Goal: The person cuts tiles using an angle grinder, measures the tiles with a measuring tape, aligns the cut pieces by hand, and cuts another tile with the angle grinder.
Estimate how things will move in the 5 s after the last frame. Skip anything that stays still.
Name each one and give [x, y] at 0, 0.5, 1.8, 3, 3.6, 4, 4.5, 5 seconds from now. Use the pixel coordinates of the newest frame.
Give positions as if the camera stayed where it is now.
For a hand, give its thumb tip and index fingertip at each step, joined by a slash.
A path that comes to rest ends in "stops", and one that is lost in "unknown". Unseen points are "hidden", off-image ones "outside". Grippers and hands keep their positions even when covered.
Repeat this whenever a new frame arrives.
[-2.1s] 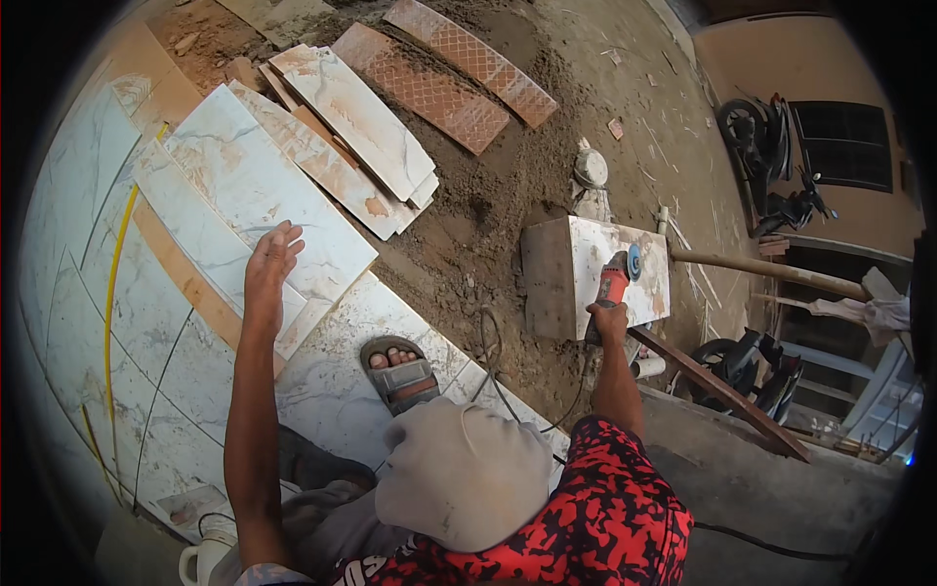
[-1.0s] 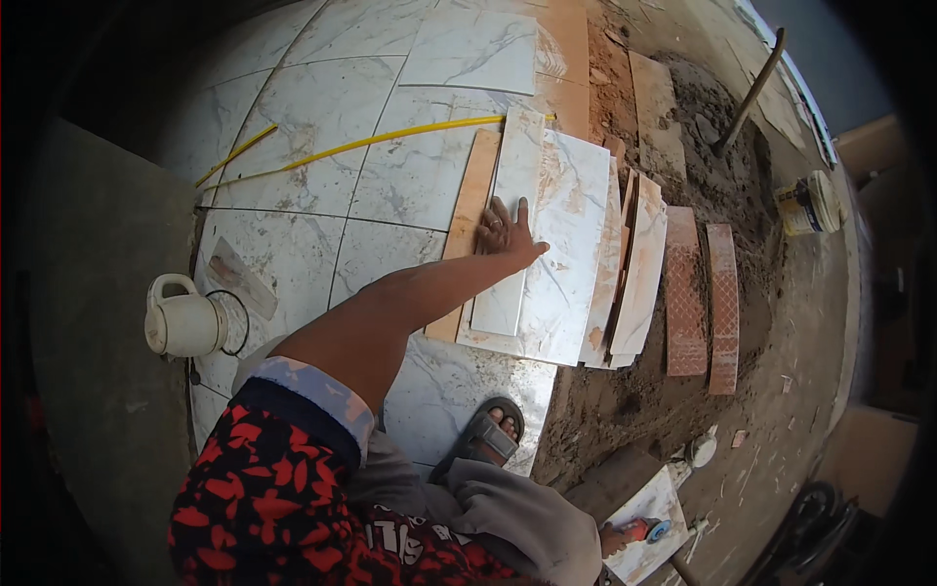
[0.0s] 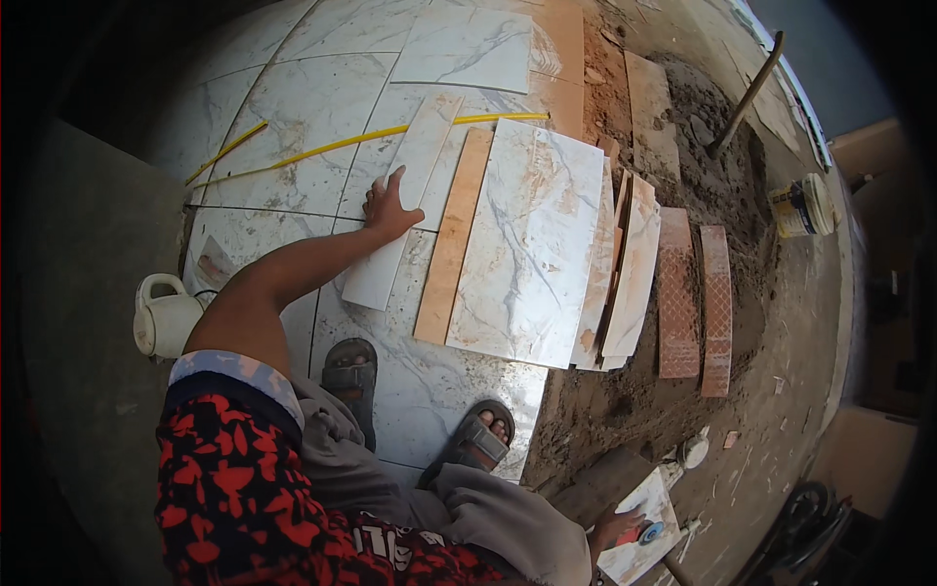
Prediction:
large white marble-pattern tile: [529, 243] [529, 243] [529, 243] [528, 252] [499, 321] [485, 311] [467, 285] [478, 289]
white marble-pattern tile strip: [403, 198] [388, 225] [415, 167] stops
left hand: [417, 215]/[400, 167] [399, 254]/[389, 205] [432, 201]/[437, 183] [469, 132]/[464, 145] [383, 291]/[404, 302] [344, 299]/[383, 308] [334, 310]/[373, 305] [338, 290]/[371, 282]
right hand: [614, 505]/[641, 506] [558, 360]/[585, 345] [564, 352]/[567, 357] [612, 373]/[608, 380] [651, 331]/[651, 332] [642, 317]/[634, 307] [618, 322]/[613, 310] [639, 336]/[616, 329]

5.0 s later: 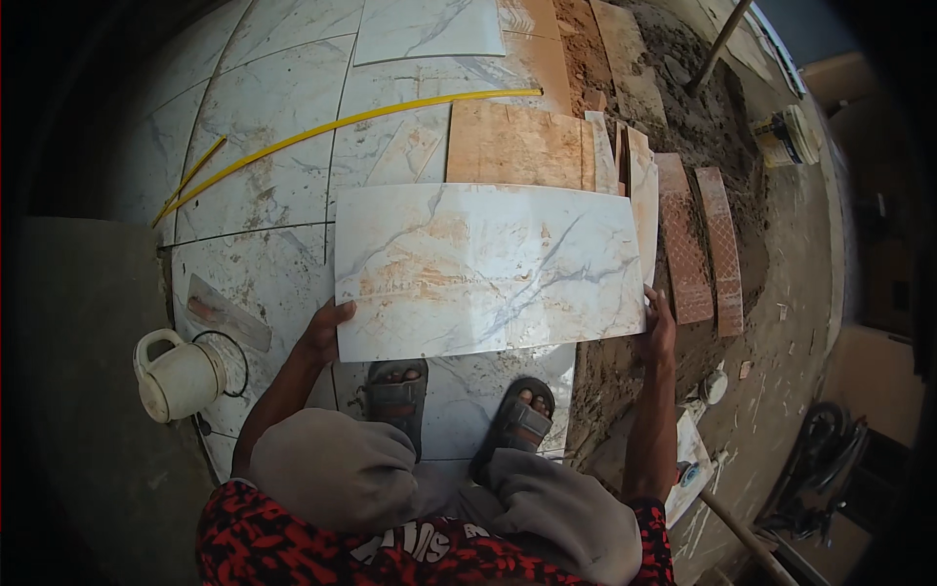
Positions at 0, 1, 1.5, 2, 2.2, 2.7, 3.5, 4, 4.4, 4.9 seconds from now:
large white marble-pattern tile: [495, 270] [485, 257] [480, 257] [481, 256] [478, 252] [503, 220] [563, 269] [570, 290] [540, 289] [537, 279]
left hand: [354, 306]/[384, 286] [363, 251]/[365, 240] [344, 245]/[344, 237] [344, 240]/[344, 237] [341, 234]/[344, 235] [377, 92]/[367, 95] [626, 160]/[613, 148] [666, 254]/[663, 241] [651, 278]/[648, 268] [441, 95]/[443, 81]
right hand: [662, 293]/[637, 287] [604, 309]/[600, 308] [591, 314]/[593, 308] [591, 309]/[589, 307] [591, 298]/[590, 297] [595, 342]/[581, 334] [560, 403]/[542, 391] [492, 378]/[474, 388] [468, 366]/[454, 378] [493, 378]/[486, 383]

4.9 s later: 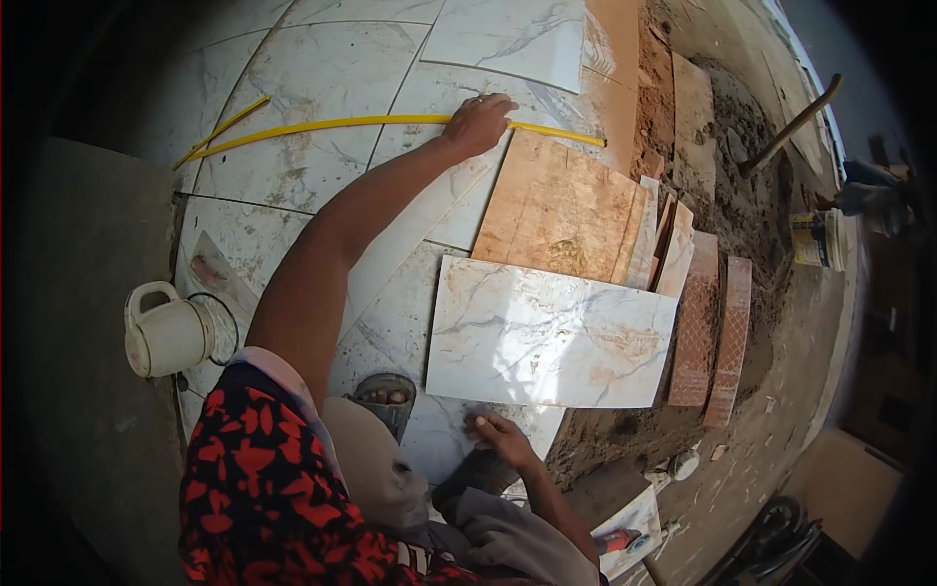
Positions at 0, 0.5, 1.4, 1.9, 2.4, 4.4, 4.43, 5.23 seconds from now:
yellow measuring tape: [381, 120] [392, 118] [389, 265] [401, 249] [398, 252] [393, 253] [394, 253] [398, 259]
left hand: [506, 121]/[513, 106] [462, 101]/[463, 94] [446, 274]/[440, 276] [433, 256]/[433, 257] stops
right hand: [480, 418]/[471, 419] [542, 430]/[545, 420] [611, 309]/[615, 296] [626, 310]/[624, 287] [623, 295]/[624, 287] stops

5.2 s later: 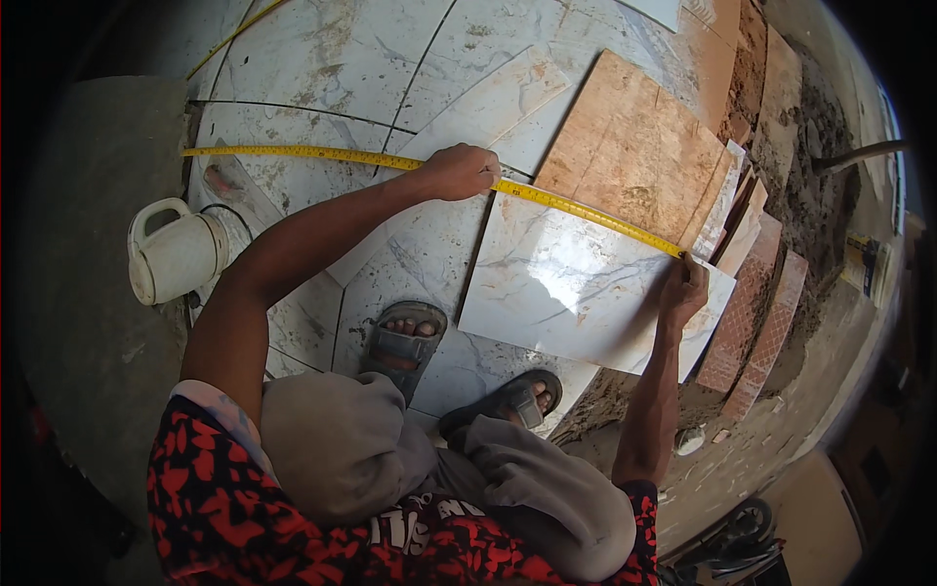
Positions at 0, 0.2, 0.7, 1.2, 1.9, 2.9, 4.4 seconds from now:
yellow measuring tape: [444, 171] [454, 173] [461, 178] [472, 172] [485, 168] [413, 294] [412, 290]
left hand: [493, 179]/[488, 180] [493, 177]/[488, 179] [485, 178]/[478, 178] [482, 174]/[477, 176] [486, 168]/[481, 169] [459, 307]/[455, 302] [459, 301]/[457, 300]
right hand: [683, 263]/[686, 255] [683, 264]/[686, 255] [674, 266]/[677, 261] [676, 263]/[681, 257] [706, 235]/[706, 226] [636, 361]/[641, 355] [636, 359]/[641, 356]

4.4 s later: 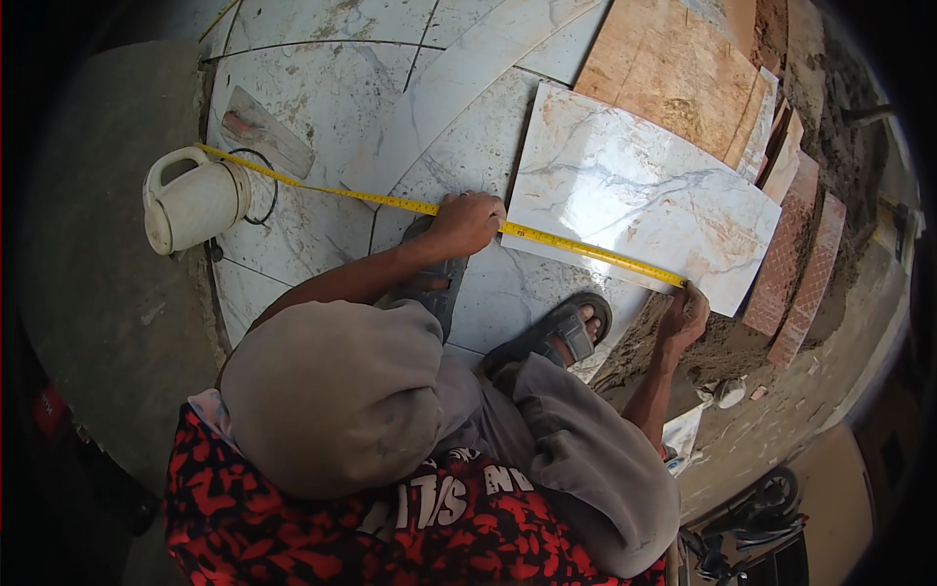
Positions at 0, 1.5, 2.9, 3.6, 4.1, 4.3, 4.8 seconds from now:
large white marble-pattern tile: [647, 198] [647, 198] [685, 159] [677, 156] [673, 146] [680, 154] [673, 154]
yellow measuring tape: [447, 212] [481, 133] [518, 25] stops
narrow dust-stained tile offcut: [770, 135] [770, 135] [770, 135] [770, 135] [773, 128] [779, 342] [774, 394]
left hand: [497, 221]/[495, 221] [473, 130]/[470, 129] [563, 71]/[553, 68] [552, 66]/[540, 56] [554, 69]/[541, 59] [564, 75]/[552, 64] [556, 69]/[545, 59]
right hand: [685, 288]/[689, 285] [729, 266]/[741, 263] [763, 261]/[742, 266] [709, 272]/[703, 268] [692, 272]/[698, 269] [645, 393]/[656, 374] [581, 490]/[581, 480]

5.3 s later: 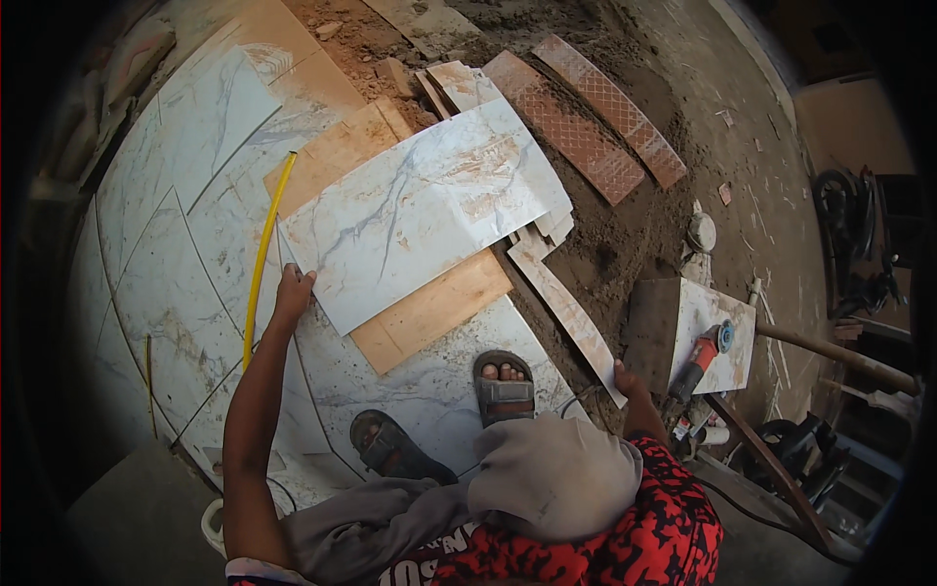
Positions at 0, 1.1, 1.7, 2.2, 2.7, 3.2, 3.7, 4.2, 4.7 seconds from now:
white marble-pattern tile strip: [290, 374] [254, 342] [291, 336] [461, 208] [465, 194] [459, 183] [459, 181] [447, 185] [456, 176]
left hand: [312, 271]/[305, 274] [305, 352]/[262, 329] [309, 300]/[278, 263] [446, 196]/[385, 187] [429, 205]/[397, 190] [415, 231]/[404, 198] [415, 229]/[402, 195] unknown
right hand: [497, 526]/[485, 520] [503, 333]/[505, 320] [422, 405]/[408, 367] [489, 312]/[484, 283] [492, 290]/[481, 268] [493, 285]/[500, 266] [494, 279]/[499, 263] stops

